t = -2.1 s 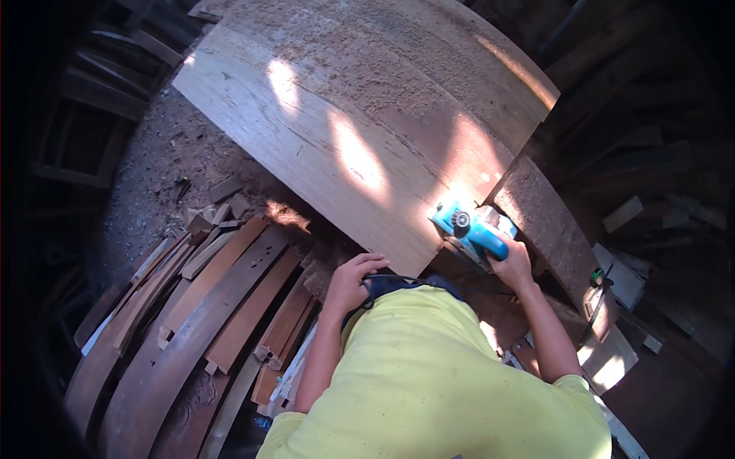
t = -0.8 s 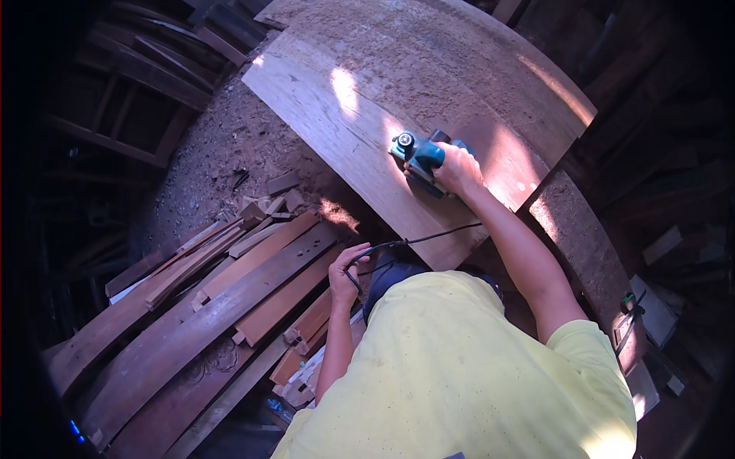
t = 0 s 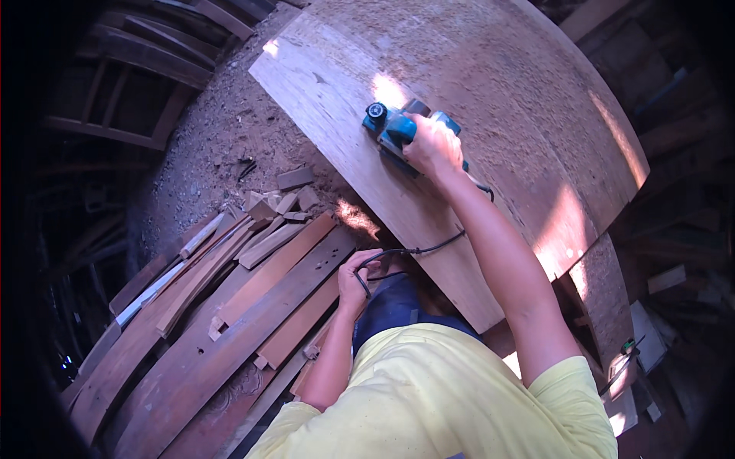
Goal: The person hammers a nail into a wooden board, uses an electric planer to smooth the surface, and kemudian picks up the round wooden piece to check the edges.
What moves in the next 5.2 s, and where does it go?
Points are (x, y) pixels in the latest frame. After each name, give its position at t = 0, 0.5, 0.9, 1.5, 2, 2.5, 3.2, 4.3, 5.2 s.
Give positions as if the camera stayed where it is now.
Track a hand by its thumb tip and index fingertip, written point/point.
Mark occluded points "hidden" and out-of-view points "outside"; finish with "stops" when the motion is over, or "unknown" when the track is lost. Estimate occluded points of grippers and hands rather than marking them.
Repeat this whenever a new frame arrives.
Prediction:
blue electric planer: (403, 138) (358, 92) (323, 66) (319, 42) (291, 37) (458, 163) (556, 277) (492, 191) (417, 107)
black power cord: (413, 251) (374, 208) (355, 181) (340, 146) (332, 144) (421, 251) (494, 318) (467, 281) (414, 222)
left hand: (368, 270)/(380, 252) (335, 237)/(345, 214) (327, 220)/(334, 198) (324, 198)/(329, 178) (319, 202)/(323, 193) (353, 263)/(361, 253) (460, 321)/(475, 311) (420, 302)/(433, 286) (364, 255)/(377, 235)
right hand: (408, 146)/(407, 118) (366, 92)/(366, 72) (327, 54)/(331, 47) (292, 23)/(300, 19) (278, 25)/(282, 16) (475, 171)/(474, 142) (565, 294)/(570, 277) (504, 198)/(504, 173) (422, 98)/(424, 86)

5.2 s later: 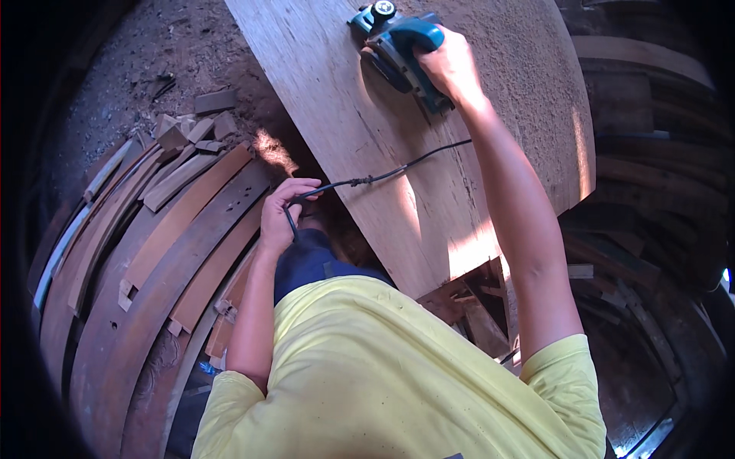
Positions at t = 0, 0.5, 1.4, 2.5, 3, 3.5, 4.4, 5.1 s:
blue electric planer: (402, 53) (375, 8) outside (452, 102) (502, 266) (499, 243) (463, 133) (418, 44)
black power cord: (362, 180) (349, 161) (311, 71) (357, 177) (451, 299) (441, 269) (394, 178) (374, 149)
left hand: (297, 211)/(316, 190) (292, 200)/(306, 179) (248, 119)/(266, 93) (275, 172)/(296, 161) (399, 276)/(424, 271) (388, 246)/(412, 211) (321, 170)/(341, 125) (305, 152)/(326, 105)
right hand: (415, 46)/(420, 33) outside outside (465, 120)/(477, 99) (506, 287)/(513, 274) (506, 265)/(513, 249) (477, 155)/(488, 126) (437, 55)/(443, 29)

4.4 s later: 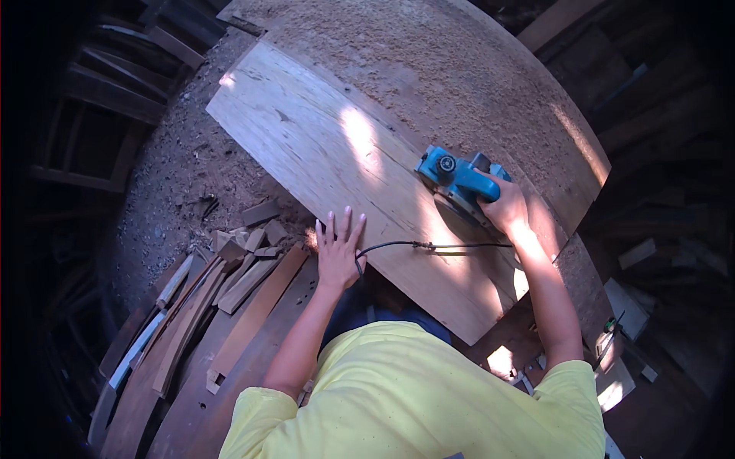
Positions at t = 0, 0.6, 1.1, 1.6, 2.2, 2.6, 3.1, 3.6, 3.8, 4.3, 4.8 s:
blue electric planer: (462, 186) (394, 129) (340, 90) (294, 61) (263, 33) (341, 84) (552, 256) (561, 260) (554, 246) (515, 193) (459, 144)
black power cord: (423, 244) (396, 228) (370, 198) (328, 177) (311, 146) (331, 215) (505, 323) (518, 319) (512, 309) (491, 258) (426, 223)
left hand: (362, 256)/(365, 217) (345, 246)/(347, 205) (323, 225)/(323, 187) (304, 233)/(312, 212) (301, 216)/(308, 203) (288, 259)/(302, 243) (440, 322)/(457, 317) (461, 327)/(474, 319) (451, 319)/(466, 311) (429, 273)/(456, 256) (361, 249)/(381, 236)
right hand: (481, 200)/(480, 170) (412, 131)/(407, 107) (353, 85)/(351, 69) (296, 49)/(303, 43) (254, 23)/(262, 16) (351, 85)/(355, 71) (562, 272)/(568, 253) (572, 276)/(576, 256) (567, 261)/(570, 242) (536, 211)/(533, 190) (477, 150)/(473, 125)

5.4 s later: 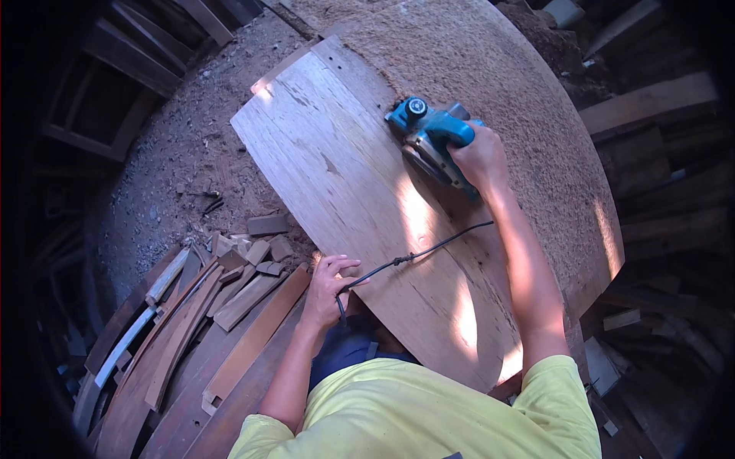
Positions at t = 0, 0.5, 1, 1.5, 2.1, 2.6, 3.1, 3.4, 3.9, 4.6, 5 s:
blue electric planer: (433, 142) (369, 75) (335, 31) (448, 165) (565, 341) (566, 323) (553, 276) (538, 237) (490, 156) (394, 57) (370, 29)
black power cord: (403, 259) (368, 226) (358, 200) (376, 276) (516, 394) (518, 374) (499, 342) (484, 319) (457, 285) (406, 210) (391, 191)
left hand: (342, 290)/(367, 280) (317, 278)/(338, 262) (323, 278)/(340, 254) (315, 298)/(338, 286) (470, 396)/(480, 392) (467, 379)/(484, 377) (442, 358)/(460, 350) (422, 339)/(444, 331) (395, 318)/(423, 307) (361, 277)/(379, 257) (350, 265)/(366, 244)
right hand: (450, 139)/(452, 128) (382, 61)/(387, 54) (333, 13)/(349, 8) (457, 181)/(467, 157) (568, 355)/(578, 341) (573, 339)/(580, 320) (564, 295)/(568, 271) (552, 251)/(556, 229) (506, 159)/(508, 150) (405, 41)/(413, 39) (372, 11)/(386, 10)

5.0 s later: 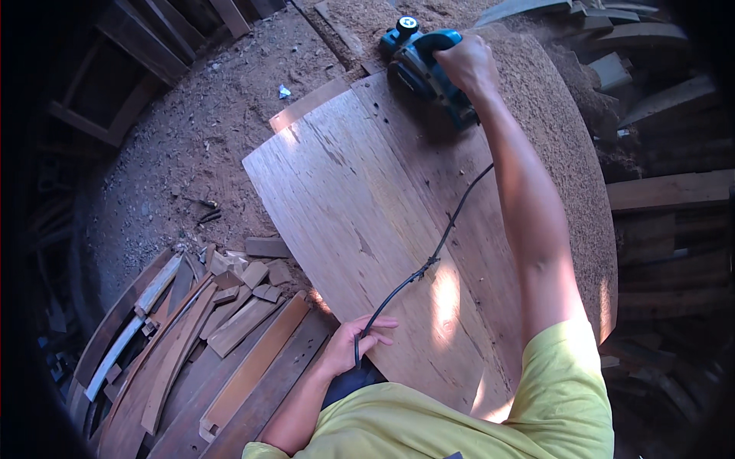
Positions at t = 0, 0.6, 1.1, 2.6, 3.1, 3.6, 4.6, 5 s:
blue electric planer: (427, 71) (505, 212) (555, 387) (563, 309) (550, 249) (515, 166) (478, 87) (565, 331)
black power cord: (423, 271) (425, 318) (503, 429) (495, 372) (473, 326) (448, 293) (388, 238) (494, 384)
left hand: (373, 342)/(392, 323) (365, 362)/(385, 352) (460, 422)/(475, 423) (444, 369)/(460, 344) (405, 334)/(425, 308) (382, 334)/(400, 311) (346, 311)/(363, 288) (442, 388)/(459, 385)
right hand: (436, 50)/(449, 50) (517, 231)/(529, 211) (556, 398)/(563, 389) (574, 324)/(577, 313) (564, 260)/(567, 251) (533, 167)/(537, 159) (495, 82)/(502, 77) (569, 345)/(577, 334)

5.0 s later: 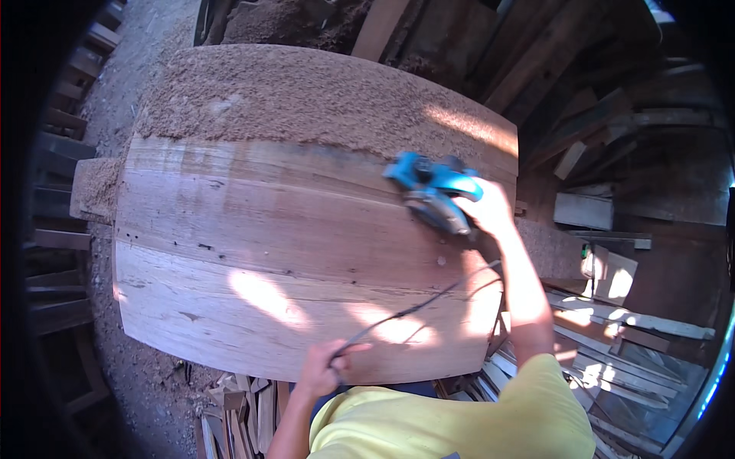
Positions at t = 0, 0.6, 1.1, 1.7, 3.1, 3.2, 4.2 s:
blue electric planer: (436, 193) (520, 201) (483, 178) (352, 150) (119, 131) (117, 140) (529, 196)
black power cord: (404, 313) (519, 285) (486, 275) (377, 265) (211, 245) (210, 259) (530, 286)
left hand: (344, 362)/(364, 344) (479, 333)/(490, 321) (442, 328)/(452, 314) (346, 337)/(359, 316) (230, 324)/(239, 312) (228, 329)/(238, 317) (493, 335)/(504, 323)
right hand: (455, 200)/(456, 181) (541, 208)/(533, 191) (510, 186)/(497, 168) (377, 142)/(369, 132) (113, 120)/(119, 109) (115, 129)/(124, 116) (543, 200)/(544, 198)

